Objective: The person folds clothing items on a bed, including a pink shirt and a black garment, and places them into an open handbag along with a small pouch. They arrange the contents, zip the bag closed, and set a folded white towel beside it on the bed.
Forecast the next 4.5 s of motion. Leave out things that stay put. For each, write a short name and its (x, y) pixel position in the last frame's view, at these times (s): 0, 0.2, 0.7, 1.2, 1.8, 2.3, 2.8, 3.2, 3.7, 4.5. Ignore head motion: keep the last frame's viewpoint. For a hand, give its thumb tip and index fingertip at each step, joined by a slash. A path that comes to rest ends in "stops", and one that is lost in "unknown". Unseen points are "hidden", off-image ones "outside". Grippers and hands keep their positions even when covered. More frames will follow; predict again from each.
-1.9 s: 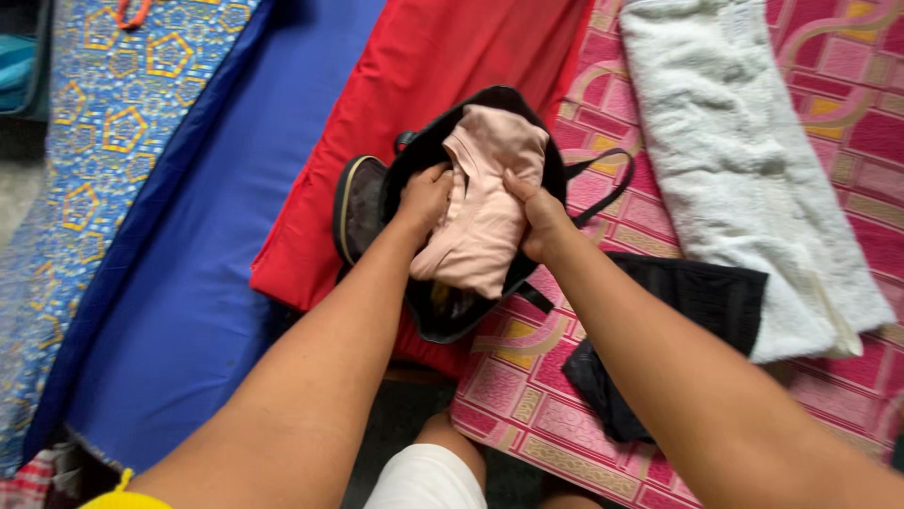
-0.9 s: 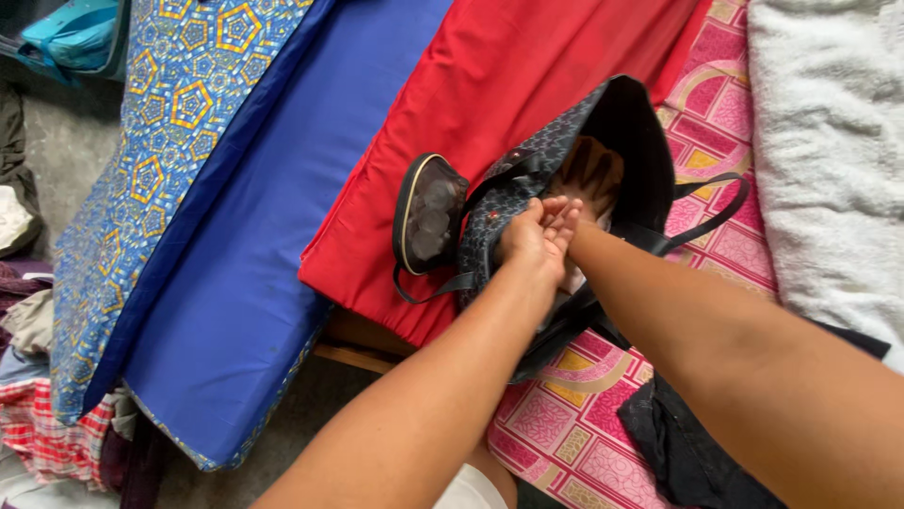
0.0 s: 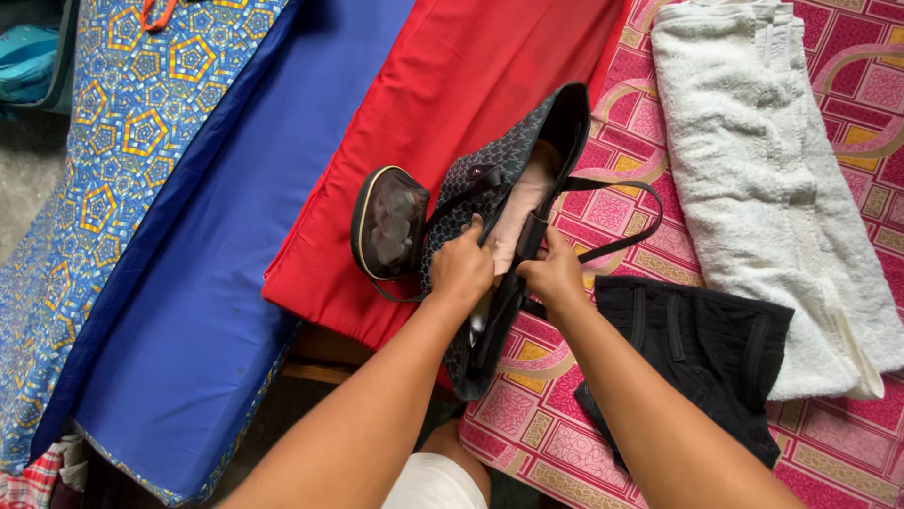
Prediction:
folded pink shirt: (520, 205) (520, 205) (520, 205) (520, 205) (520, 205) (498, 251) (506, 255) (516, 217) (511, 231) (511, 231)
black tote handbag: (506, 233) (502, 228) (515, 231) (499, 223) (501, 235) (509, 247) (522, 249) (514, 246) (515, 236) (515, 236)
black mesh pouch with gold trim: (390, 223) (390, 223) (390, 223) (390, 223) (390, 223) (390, 223) (390, 223) (390, 223) (393, 213) (414, 190)
left hand: (490, 239)/(477, 216) (495, 239)/(482, 211) (487, 253)/(464, 189) (477, 240)/(465, 183) (489, 225)/(461, 201) (505, 154)/(492, 147) (518, 187)/(505, 161) (456, 282)/(440, 260) (393, 214)/(382, 220) (425, 240)/(429, 233)
right hand: (521, 268)/(526, 231) (513, 245)/(531, 227) (588, 239)/(569, 240) (573, 226)/(542, 220) (562, 260)/(562, 222) (457, 191)/(502, 144) (452, 238)/(462, 214) (458, 284)/(459, 231) (513, 228)/(520, 194) (522, 200)/(505, 206)

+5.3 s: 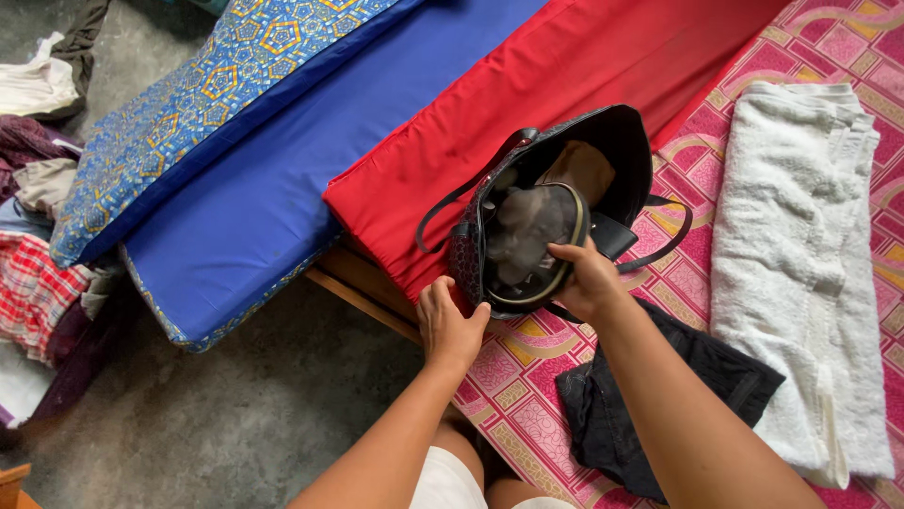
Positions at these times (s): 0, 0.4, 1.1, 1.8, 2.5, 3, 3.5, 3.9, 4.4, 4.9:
black mesh pouch with gold trim: (534, 246) (680, 256) (687, 372) (689, 361) (537, 348) (573, 390) (705, 318) (728, 329) (621, 344) (612, 316)
left hand: (486, 305)/(451, 279) (515, 258)/(518, 245) (688, 276)/(658, 240) (587, 300)/(597, 316) (497, 269)/(501, 269) (491, 237)/(521, 249) (667, 329)/(694, 337) (593, 247)/(609, 255) (547, 239)/(609, 247) (558, 262)/(591, 281)
right hand: (556, 247)/(560, 224) (729, 271)/(690, 253) (692, 367)/(668, 346) (699, 372)/(678, 356) (558, 331)/(565, 307) (595, 375)/(581, 356) (688, 338)/(675, 325) (735, 348)/(712, 329) (653, 328)/(640, 310) (642, 309)/(639, 291)

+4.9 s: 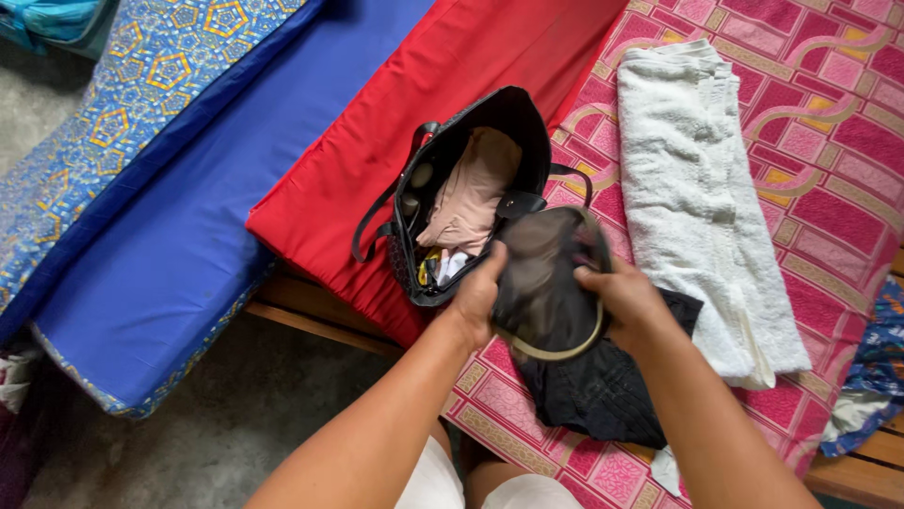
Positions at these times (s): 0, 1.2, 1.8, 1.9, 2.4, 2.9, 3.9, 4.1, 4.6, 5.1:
black tote handbag: (470, 195) (464, 185) (429, 193) (430, 194) (437, 192) (454, 200) (465, 204) (460, 200) stops
black mesh pouch with gold trim: (551, 283) (517, 306) (528, 310) (529, 310) (526, 316) (526, 316) (526, 316) (526, 316) (526, 316) (540, 293)
left hand: (495, 244)/(530, 256) (500, 242)/(489, 232) (443, 222)/(434, 227) (447, 225)/(439, 230) (490, 248)/(483, 249) (414, 176)/(404, 164) (462, 218)/(465, 188) (504, 199)/(507, 188) (484, 201)/(485, 205) (480, 259)/(481, 267)
right hand: (579, 271)/(574, 256) (531, 300)/(541, 270) (538, 302)/(554, 284) (542, 301)/(565, 286) (500, 207)/(508, 213) (486, 195)/(503, 195) (506, 219)/(504, 228) (502, 213)/(495, 223) (567, 246)/(575, 245) (554, 283)/(556, 277)

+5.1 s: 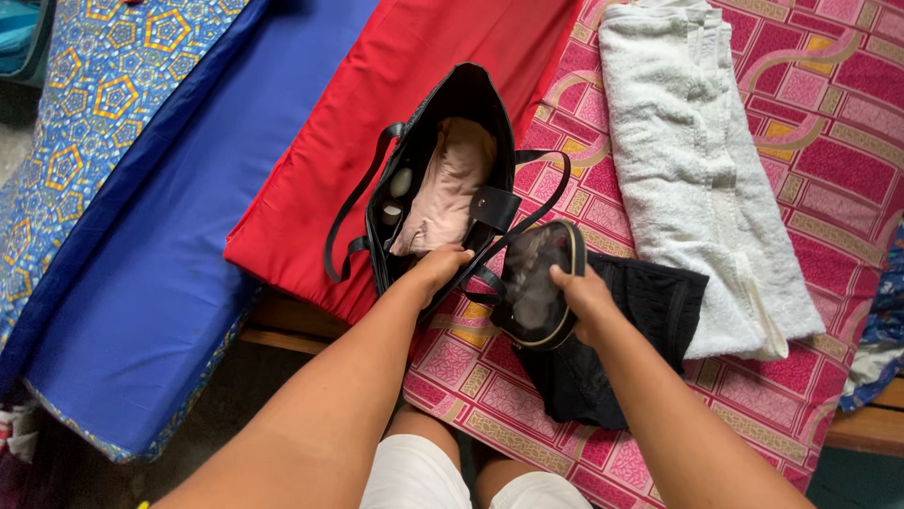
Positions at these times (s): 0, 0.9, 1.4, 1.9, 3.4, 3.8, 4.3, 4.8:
black tote handbag: (441, 191) (465, 200) (456, 215) (456, 215) (451, 208) (453, 202) (452, 195) (446, 202)
black mesh pouch with gold trim: (540, 286) (458, 155) (452, 158) (458, 168) (440, 166) stops
left hand: (475, 251)/(477, 257) (435, 192)/(435, 179) (453, 171)/(437, 156) (474, 198)/(461, 151) (424, 207)/(412, 155) (394, 247)/(359, 185) (407, 286)/(411, 283) (420, 297)/(421, 297)
right hand: (553, 267)/(555, 260) (473, 144)/(499, 95) (470, 148)/(484, 110) (485, 139)/(475, 160) (470, 188)/(487, 213) (483, 266)/(486, 252) (426, 269)/(435, 263) (442, 315)/(422, 310)

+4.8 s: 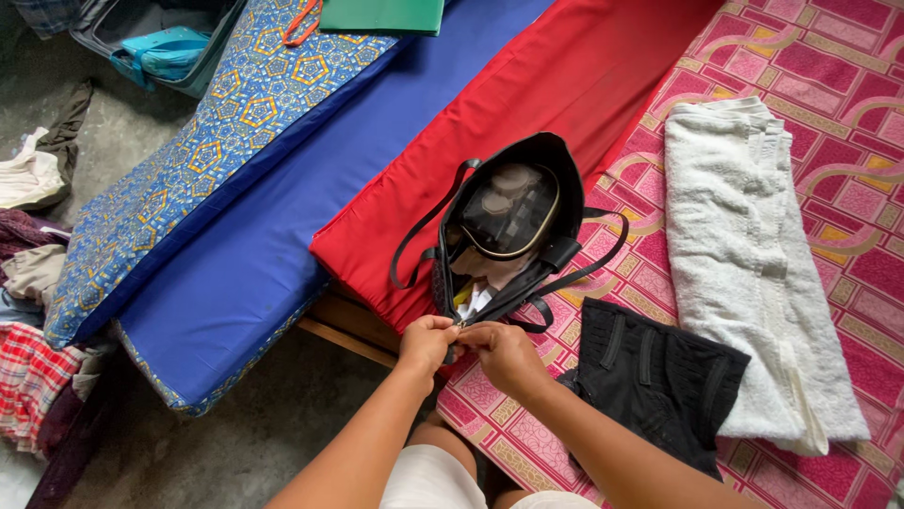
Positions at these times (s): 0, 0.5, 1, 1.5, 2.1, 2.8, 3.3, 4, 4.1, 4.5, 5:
black lace garment: (653, 389) (633, 395) (627, 381) (651, 395) (680, 337) (796, 304) (754, 365) (686, 344) (680, 351) (699, 331) (800, 400)
left hand: (460, 325)/(460, 326) (499, 334)/(505, 314) (565, 332)/(573, 291) (629, 338)/(666, 286) (606, 345)/(601, 333) (610, 265)/(598, 250) (614, 324)/(612, 304) (655, 273)/(673, 297) (665, 278)/(685, 306) (698, 283)/(704, 280) (804, 339)/(790, 357)
right hand: (479, 344)/(461, 335) (685, 396)/(692, 408) (672, 341)/(654, 350) (647, 353)/(648, 337) (699, 368)/(688, 354) outside (839, 372)/(839, 347) (761, 362)/(725, 351) (663, 329)/(643, 325) (636, 277)/(625, 270) (646, 288)/(630, 277)

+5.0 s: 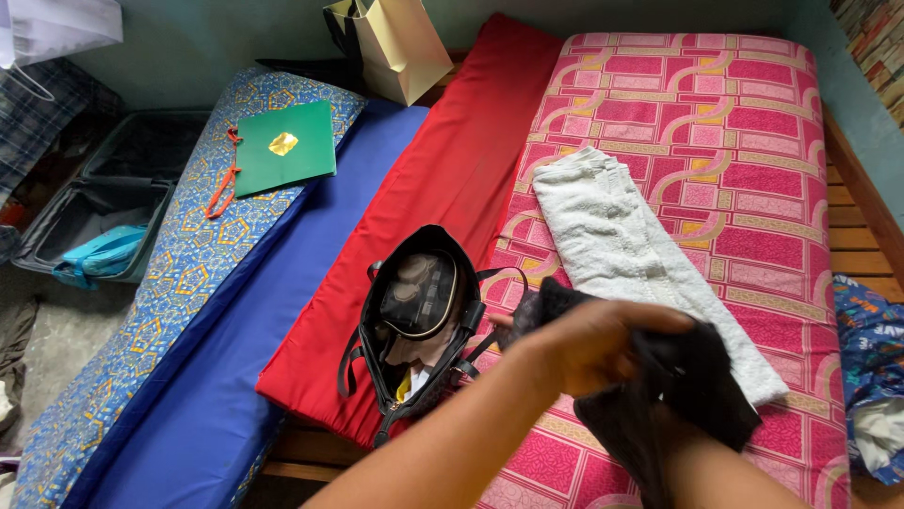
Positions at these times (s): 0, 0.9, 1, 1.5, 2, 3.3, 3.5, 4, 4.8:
black lace garment: (664, 375) (527, 299) (522, 304) (573, 282) (539, 308) (573, 334) (591, 274) (585, 273) (585, 267)
left hand: (676, 321)/(675, 340) (560, 340)/(579, 358) (524, 320)/(536, 331) (448, 306)/(472, 309) (498, 248)/(552, 263) (495, 263)/(535, 264) (492, 250)/(520, 252) (550, 295)/(510, 293) (502, 240)/(489, 245)
right hand: (562, 321)/(546, 316) (569, 290)/(560, 275) (569, 301)/(551, 287) (754, 254)/(727, 252) (643, 295)/(624, 286) (625, 303)/(611, 300) (736, 275)/(770, 256) (691, 219)/(662, 205) (732, 298)/(727, 267)

